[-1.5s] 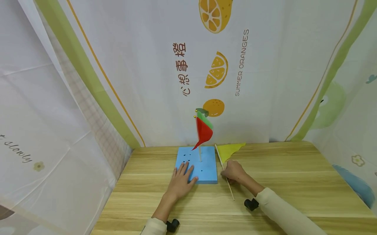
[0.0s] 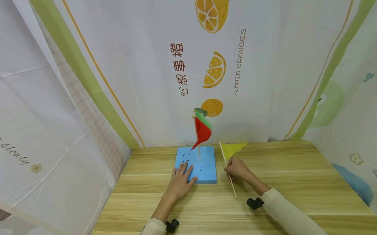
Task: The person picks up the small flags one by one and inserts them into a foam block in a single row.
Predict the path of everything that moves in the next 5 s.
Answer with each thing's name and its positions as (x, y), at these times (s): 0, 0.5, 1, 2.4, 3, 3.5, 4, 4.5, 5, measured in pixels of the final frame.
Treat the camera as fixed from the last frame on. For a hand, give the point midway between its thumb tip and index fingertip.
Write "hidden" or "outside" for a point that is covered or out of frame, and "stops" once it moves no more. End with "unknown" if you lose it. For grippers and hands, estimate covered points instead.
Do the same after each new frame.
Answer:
yellow pennant flag on a stick: (227, 153) (229, 150) (228, 142) (219, 131) (219, 129) (218, 128) (217, 126) (218, 126) (215, 126)
right hand: (225, 173) (225, 169) (225, 164) (225, 154) (224, 151) (221, 148) (217, 145) (213, 144) (208, 145)

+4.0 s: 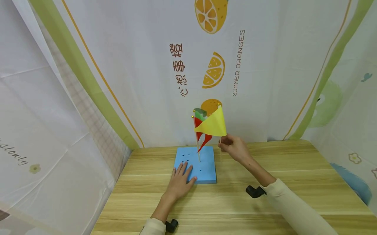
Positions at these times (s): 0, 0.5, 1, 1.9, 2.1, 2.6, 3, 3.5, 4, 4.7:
yellow pennant flag on a stick: (217, 126) (217, 126) (214, 126) (207, 129) (204, 132) (203, 138) (202, 140) (202, 143) stops
right hand: (216, 145) (212, 144) (207, 145) (199, 148) (197, 151) (195, 153) (194, 155) (194, 156) stops

